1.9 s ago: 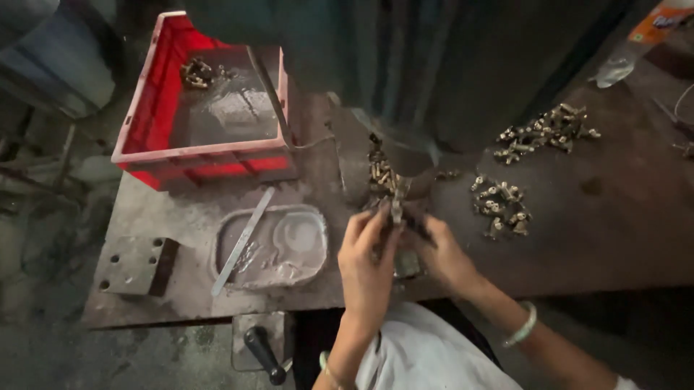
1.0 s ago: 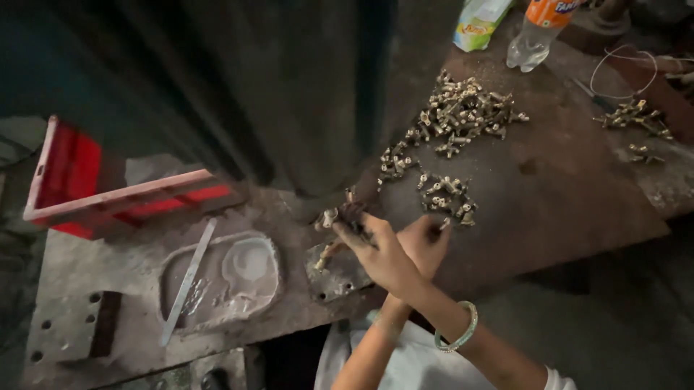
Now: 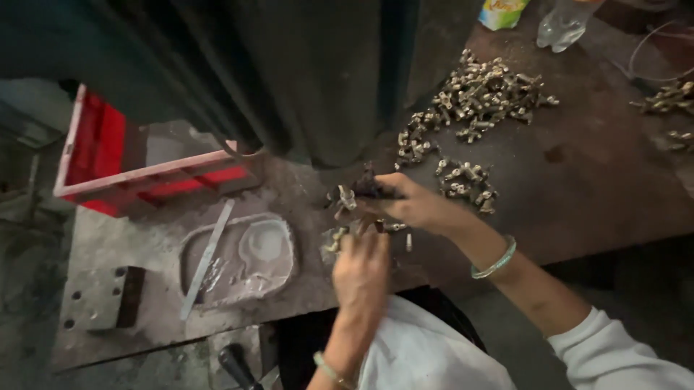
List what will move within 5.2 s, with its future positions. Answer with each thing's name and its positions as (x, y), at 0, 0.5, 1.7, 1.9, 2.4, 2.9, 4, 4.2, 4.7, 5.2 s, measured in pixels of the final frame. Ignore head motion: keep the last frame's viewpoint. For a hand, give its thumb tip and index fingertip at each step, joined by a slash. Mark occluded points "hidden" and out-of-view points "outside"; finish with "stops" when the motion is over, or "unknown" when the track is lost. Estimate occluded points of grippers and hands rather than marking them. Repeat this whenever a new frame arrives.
brass valve body: (335, 241) (335, 241) (335, 241) (335, 241) (339, 257) (343, 275) (333, 247) stops
brass valve body: (376, 252) (359, 252) (359, 252) (359, 252) (359, 252) (359, 252) (359, 252) (358, 239) (355, 205) (354, 204)
small metal valve plug: (409, 242) hidden (349, 273) hidden hidden hidden hidden hidden hidden hidden
left hand: (379, 254)/(380, 233) (402, 301)/(407, 289) (350, 291)/(343, 281) (351, 280)/(344, 274) (340, 254)/(333, 244) (336, 282)/(329, 262) (347, 338)/(352, 328) (237, 242)/(235, 227) (342, 224)/(326, 203) (402, 245)/(403, 240)
right hand: (366, 204)/(353, 196) (356, 214)/(346, 210) (354, 215)/(345, 213) (356, 210)/(347, 208) (354, 213)/(347, 217) (356, 214)/(346, 211) (408, 315)/(418, 304) (387, 262)/(382, 257) (359, 219)/(352, 209) (363, 215)/(354, 215)

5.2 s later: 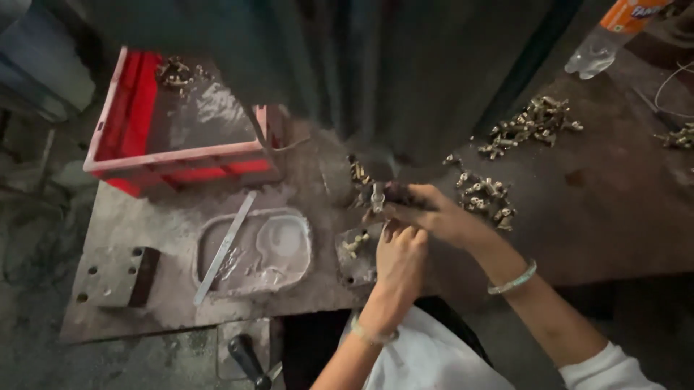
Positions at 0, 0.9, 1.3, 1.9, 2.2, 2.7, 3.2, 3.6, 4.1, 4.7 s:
brass valve body: (354, 245) (354, 245) (354, 245) (354, 245) (354, 245) (354, 245) (356, 239) (355, 250) (355, 261) (351, 246)
small metal valve plug: hidden hidden hidden hidden (299, 254) (350, 270) hidden hidden hidden hidden
left hand: (420, 244)/(421, 239) (385, 250)/(388, 224) (421, 264)/(423, 248) (293, 261)/(298, 248) (292, 259)/(291, 250) (347, 289)/(341, 279) (358, 264)/(349, 251) (367, 262)/(362, 234) (356, 271)/(350, 250) (350, 256)/(339, 236)

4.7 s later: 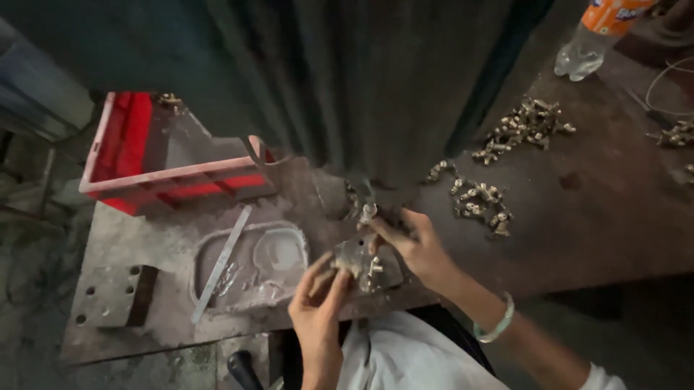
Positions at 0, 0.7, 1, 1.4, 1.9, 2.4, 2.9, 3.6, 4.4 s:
brass valve body: (345, 265) (343, 248) stops
brass valve body: (374, 269) (368, 252) (366, 246) (362, 235) (373, 206) (366, 215) (370, 208) (363, 218) (369, 212)
left hand: (342, 278)/(330, 258) (357, 284)/(353, 267) (270, 273)/(264, 253) (368, 258)/(354, 232) (380, 223)/(371, 199) (475, 227)/(488, 202) (503, 251)/(492, 235) (400, 293)/(404, 270) (439, 302)/(437, 293)
right hand: (377, 223)/(367, 226) (395, 275)/(401, 254) (409, 302)/(406, 295) (374, 261)/(366, 248) (386, 231)/(379, 221) (378, 223)/(370, 221) (369, 220)/(364, 217) (348, 241)/(340, 224) (342, 206)/(351, 212)

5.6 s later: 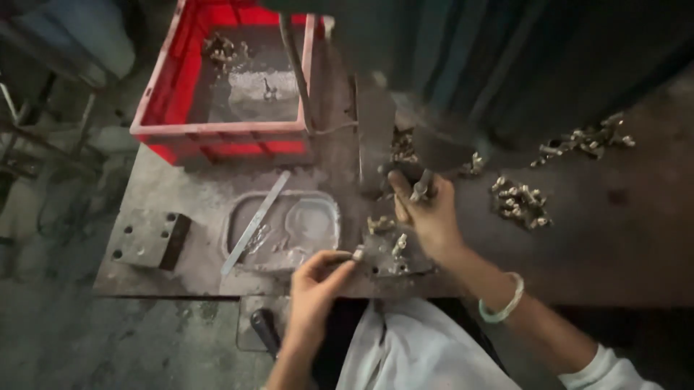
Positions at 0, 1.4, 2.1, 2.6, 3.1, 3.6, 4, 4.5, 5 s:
brass valve body: (378, 225) hidden (401, 242) (399, 240) (398, 239) (389, 236) stops
brass valve body: (422, 190) (425, 198) (423, 199) (412, 247) (448, 236) (424, 259) (457, 244) (446, 247) (446, 247)
small metal valve plug: hidden hidden hidden hidden hidden hidden (428, 279) (424, 294) (429, 313)
left hand: (351, 271)/(352, 262) (388, 255)/(388, 234) (403, 226)/(391, 188) (405, 257)/(399, 239) (410, 270)/(407, 243) (411, 285)/(412, 263) (418, 293)/(411, 276) (416, 309)/(410, 292) (424, 326)/(419, 309)
right hand: (394, 180)/(399, 192) (401, 188)/(422, 214) (396, 203)/(392, 196) (431, 235)/(416, 235) (454, 253)/(457, 240) (434, 273)/(431, 259) (472, 251)/(466, 250) (473, 253)/(489, 246) (549, 206)/(568, 212)

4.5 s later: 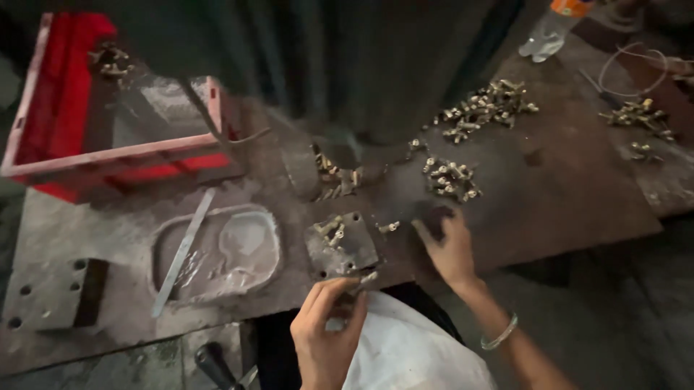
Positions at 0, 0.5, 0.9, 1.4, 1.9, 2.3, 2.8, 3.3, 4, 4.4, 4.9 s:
brass valve body: hidden hidden (450, 173) (442, 228) (413, 259) (369, 283) (320, 262) (343, 210) (346, 190) stops
small metal valve plug: (368, 280) (379, 296) (387, 304) (352, 306) (301, 279) (266, 260) hidden hidden hidden hidden hidden
left hand: (363, 297)/(353, 281) (376, 310)/(369, 295) (382, 316)/(377, 304) (349, 321)/(341, 309) (255, 262)/(257, 255) (262, 258)/(259, 247) (290, 267)/(291, 255) (319, 272)/(314, 233) (334, 296)/(326, 265) (334, 272)/(335, 231) (398, 251)/(399, 237)
right hand: (413, 226)/(427, 216) (474, 167)/(491, 169) (442, 184)/(450, 174) (451, 226)/(440, 220) (418, 259)/(412, 255) (380, 285)/(364, 287) (330, 276)/(326, 265) (349, 226)/(341, 215) (350, 203)/(343, 204) stops

